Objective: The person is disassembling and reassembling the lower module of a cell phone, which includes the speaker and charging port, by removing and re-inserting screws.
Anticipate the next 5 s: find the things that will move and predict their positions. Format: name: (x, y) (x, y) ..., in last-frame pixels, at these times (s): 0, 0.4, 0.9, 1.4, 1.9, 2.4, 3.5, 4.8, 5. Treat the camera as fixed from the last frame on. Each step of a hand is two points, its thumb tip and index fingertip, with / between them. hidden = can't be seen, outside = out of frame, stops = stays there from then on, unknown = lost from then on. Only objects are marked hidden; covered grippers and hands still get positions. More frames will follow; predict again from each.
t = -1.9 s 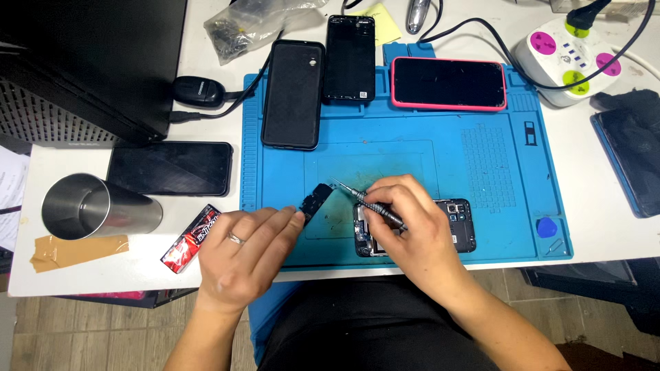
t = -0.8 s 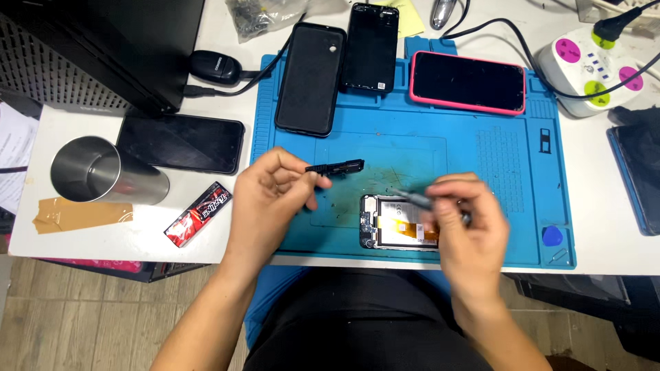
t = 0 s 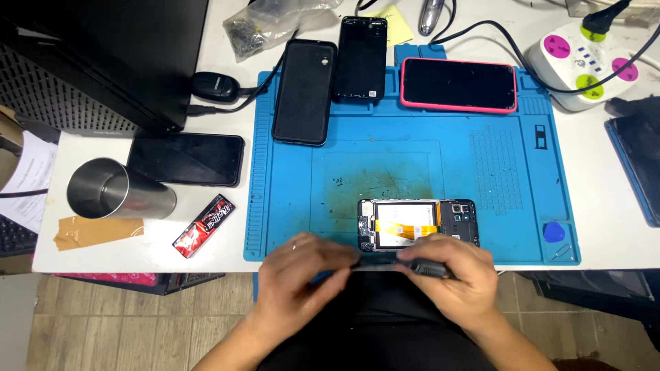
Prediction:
precision screwdriver: (418, 267) (472, 232) (498, 230) (465, 241) (473, 219) (519, 198) (516, 197) (510, 202) (509, 203)
black speaker module: (371, 262) (427, 213) (449, 209) (420, 215) (426, 204) (362, 136) (362, 136) (377, 141) (379, 140)
black phone back cover: (361, 58) (361, 58) (361, 58) (361, 58) (361, 58) (361, 58) (361, 85) stops
left hand: (350, 269)/(352, 265) (317, 202)/(316, 203) (336, 179)/(328, 185) (351, 201)/(353, 191) (407, 208)/(409, 202) (329, 118)/(330, 121) (318, 138)/(338, 123) (357, 147)/(359, 145) (359, 149)/(361, 147)
right hand: (396, 267)/(406, 255) (446, 222)/(464, 224) (470, 221)/(489, 224) (437, 231)/(456, 226) (445, 217)/(460, 209) (493, 192)/(509, 181) (494, 195)/(504, 182) (485, 199)/(496, 188) (487, 200)/(497, 189)

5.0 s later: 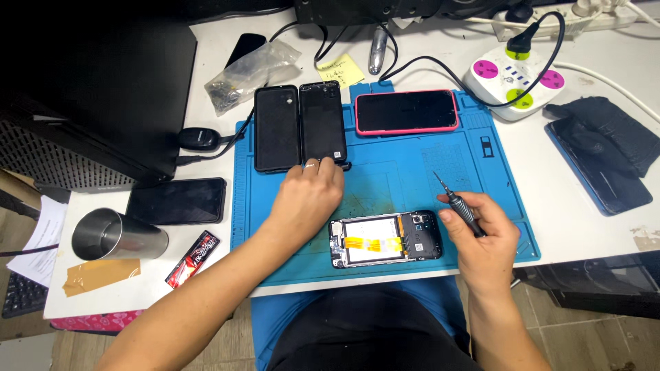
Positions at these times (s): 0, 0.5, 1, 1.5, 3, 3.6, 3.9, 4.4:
precision screwdriver: (460, 207) (475, 202) (476, 207) (435, 212) (371, 208) (355, 210) (368, 202) (361, 200)
black speaker module: (343, 166) (333, 183) stops
opened phone with exposed battery: (386, 239) (386, 239) (382, 241) (346, 247) (340, 247) stops
left hand: (327, 176)/(329, 174) (327, 205)/(320, 202) (380, 264)/(381, 225) (346, 271)/(344, 234) (335, 272)/(332, 237) stops
right hand: (440, 207)/(448, 196) (464, 205)/(457, 197) (479, 215)/(482, 204) (443, 211)/(428, 203) (369, 210)/(361, 203) (357, 210)/(349, 216) (357, 210)/(352, 206) (361, 199)/(355, 204)

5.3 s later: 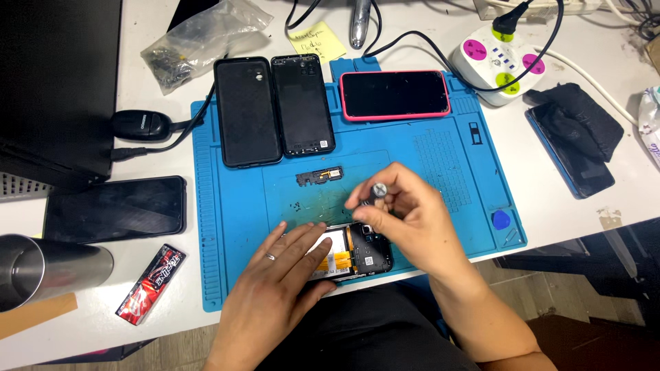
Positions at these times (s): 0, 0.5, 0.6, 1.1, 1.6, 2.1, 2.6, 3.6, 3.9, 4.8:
precision screwdriver: (371, 201) (373, 207) (373, 206) (379, 192) (380, 189) (359, 178) (364, 177) (360, 177) (368, 179) (421, 176)
left hand: (337, 284)/(331, 240) (335, 282)/(331, 240) (335, 282)/(331, 240) (335, 282)/(332, 239) (335, 282)/(332, 239) (337, 279)/(333, 239) (336, 281)/(331, 240) (335, 280)/(332, 241) (335, 273)/(331, 237) (294, 200)/(298, 197)
right hand: (353, 211)/(362, 199) (363, 217)/(344, 192) (375, 210)/(350, 190) (375, 198)/(365, 187) (374, 196)/(365, 187) (355, 176)/(352, 179) (360, 181)/(357, 180) (358, 176)/(352, 178) (368, 177)/(360, 178) (424, 173)/(412, 168)

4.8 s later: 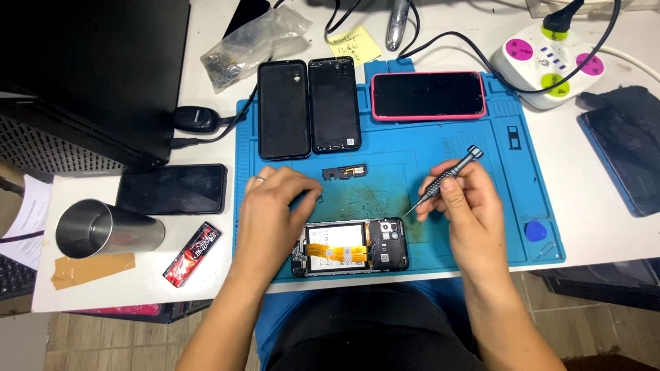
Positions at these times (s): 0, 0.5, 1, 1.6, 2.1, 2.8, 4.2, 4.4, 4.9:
precision screwdriver: (443, 180) (442, 181) (420, 191) (406, 198) (405, 198) (393, 200) (393, 194) stops
left hand: (316, 194)/(320, 192) (315, 194)/(323, 189) (372, 255)/(370, 231) stops
right hand: (446, 177)/(435, 172) (440, 183)/(433, 171) (415, 196)/(411, 189) (401, 204)/(395, 198) (400, 206)/(395, 199) (385, 208)/(378, 205) (395, 197)/(377, 188) (376, 209)/(395, 190) (386, 207)/(378, 194)

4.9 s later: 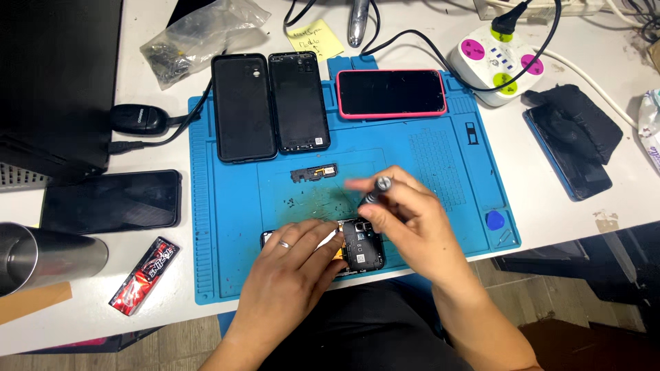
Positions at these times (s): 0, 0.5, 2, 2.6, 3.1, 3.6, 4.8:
precision screwdriver: (372, 196) (372, 191) (385, 187) (376, 203) (378, 197) (381, 203) (382, 189)
right hand: (361, 207)/(352, 194) (364, 205)/(356, 178) (376, 197)/(381, 190) (373, 209)/(357, 193) (384, 199)/(361, 185) (361, 215)/(381, 197) (367, 201)/(383, 190)

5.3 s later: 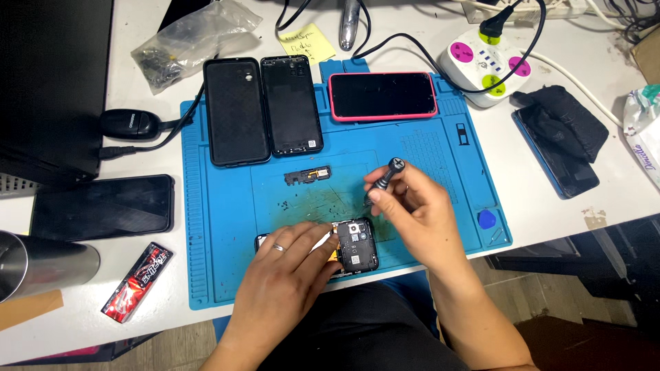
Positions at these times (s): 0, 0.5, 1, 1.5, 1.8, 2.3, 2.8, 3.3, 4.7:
precision screwdriver: (381, 185) (374, 179) (375, 181) (395, 174) (394, 176) (391, 178) (374, 186) (369, 186) (346, 251)
left hand: (341, 263)/(336, 237) (340, 260)/(339, 235) (351, 229)/(350, 216) (328, 214)/(331, 211) (281, 200)/(285, 196) (271, 190)/(278, 181) (338, 248)/(339, 233) (337, 244)/(339, 235) (333, 244)/(332, 237)
right hand: (372, 193)/(367, 182) (369, 174)/(369, 180) (371, 175)/(373, 183) (397, 164)/(388, 158) (396, 167)/(389, 161) (390, 177)/(384, 165) (373, 186)/(368, 180) (366, 189)/(360, 182) (344, 234)/(333, 241)

